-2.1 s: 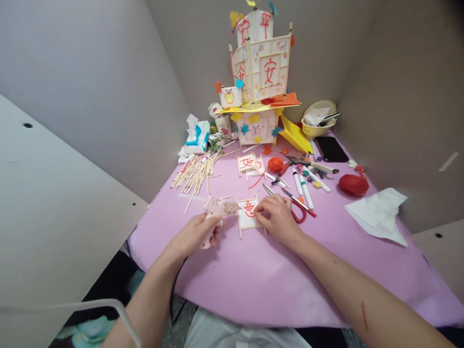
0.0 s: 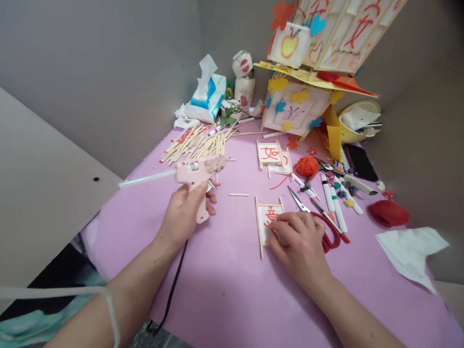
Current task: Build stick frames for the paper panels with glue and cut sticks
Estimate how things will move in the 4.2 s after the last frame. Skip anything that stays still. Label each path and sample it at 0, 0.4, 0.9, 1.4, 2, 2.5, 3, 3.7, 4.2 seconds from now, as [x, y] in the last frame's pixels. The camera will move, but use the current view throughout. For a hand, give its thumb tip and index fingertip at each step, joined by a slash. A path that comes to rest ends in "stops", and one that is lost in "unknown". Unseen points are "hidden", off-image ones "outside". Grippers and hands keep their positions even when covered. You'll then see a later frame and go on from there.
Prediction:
pink hot glue gun: [197, 174] [197, 174] [197, 173] [196, 174] [196, 173] [195, 173] [191, 171] [181, 170] [181, 170]
left hand: [207, 182]/[215, 184] [207, 182]/[214, 184] [207, 182]/[214, 184] [207, 182]/[214, 184] [206, 182]/[214, 185] [205, 182]/[212, 185] [202, 179]/[209, 182] [190, 176]/[201, 179] [191, 176]/[201, 179]
right hand: [273, 229]/[269, 230] [273, 230]/[268, 229] [274, 230]/[269, 228] [273, 231]/[268, 229] [272, 230]/[267, 227] [275, 231]/[270, 230] [276, 226]/[272, 225] [221, 182]/[218, 185] [218, 183]/[217, 187]

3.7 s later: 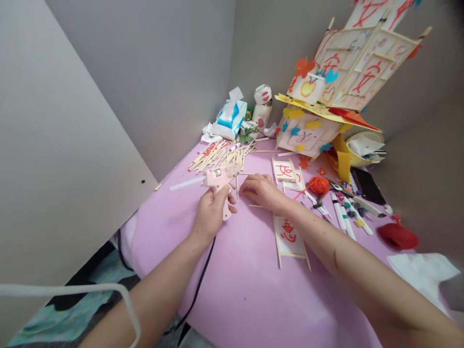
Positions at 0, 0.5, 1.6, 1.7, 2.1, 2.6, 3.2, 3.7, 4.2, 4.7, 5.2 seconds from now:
pink hot glue gun: [220, 179] [219, 179] [279, 226] [280, 231] [288, 237] [294, 240] [295, 241] [295, 240] [295, 240] [296, 242] [316, 231]
left hand: [229, 184]/[233, 188] [228, 184]/[233, 188] [282, 239]/[275, 254] [287, 243]/[280, 260] [294, 249]/[290, 262] [300, 251]/[296, 265] [301, 252]/[296, 269] [301, 253]/[296, 268] [300, 254]/[295, 270] [301, 254]/[295, 271] [322, 246]/[306, 262]
right hand: [244, 192]/[241, 194] [242, 193]/[240, 196] [323, 233]/[321, 236] [323, 234]/[321, 236] [330, 234]/[327, 235] [332, 234]/[328, 235] stops

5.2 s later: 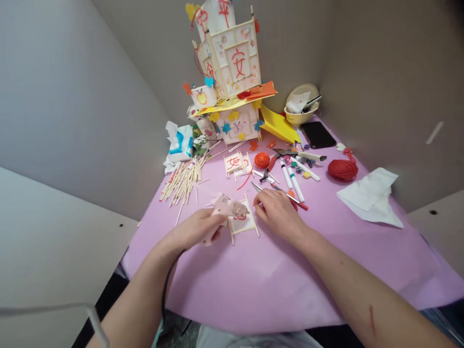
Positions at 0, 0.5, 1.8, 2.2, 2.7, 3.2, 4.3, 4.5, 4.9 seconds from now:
pink hot glue gun: [225, 209] [188, 194] [177, 197] stops
left hand: [228, 219]/[223, 235] [193, 199]/[201, 202] [182, 202]/[193, 202] stops
right hand: [259, 204]/[257, 206] [251, 212]/[250, 214] [249, 215]/[244, 212] [244, 213]/[245, 215] [244, 214]/[244, 218] [246, 218]/[240, 216] [250, 217]/[243, 219] [250, 216]/[243, 218] [250, 214]/[243, 215]

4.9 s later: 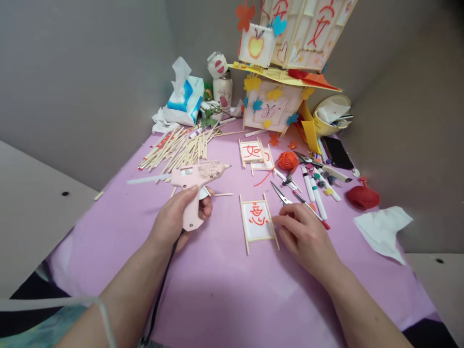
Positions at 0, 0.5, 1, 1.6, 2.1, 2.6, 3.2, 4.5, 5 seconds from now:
pink hot glue gun: [194, 178] [192, 179] [193, 184] [190, 187] [133, 201] [138, 207] [132, 219] stops
left hand: [201, 188]/[211, 190] [199, 187]/[208, 189] [202, 191]/[210, 193] [196, 189]/[204, 189] [142, 212]/[131, 205] [157, 214]/[128, 189] [243, 207]/[250, 199] [239, 207]/[244, 196] [248, 215]/[243, 200]
right hand: [282, 224]/[272, 223] [284, 228]/[271, 227] [283, 227]/[270, 227] [295, 219]/[281, 213] [305, 216]/[293, 211] [294, 221]/[281, 222] [287, 227]/[272, 227] [295, 226]/[280, 219] [288, 228]/[286, 210]

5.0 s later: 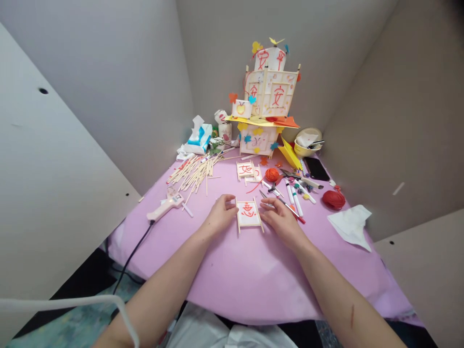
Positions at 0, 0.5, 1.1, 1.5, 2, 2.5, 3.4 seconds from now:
stick-framed paper panel with red character 意: [249, 214] [246, 199] [252, 203] stops
left hand: [239, 208]/[236, 198] [239, 200]/[231, 184] [243, 204]/[240, 189] stops
right hand: [264, 213]/[263, 203] [265, 207]/[267, 199] [260, 209]/[266, 195] stops

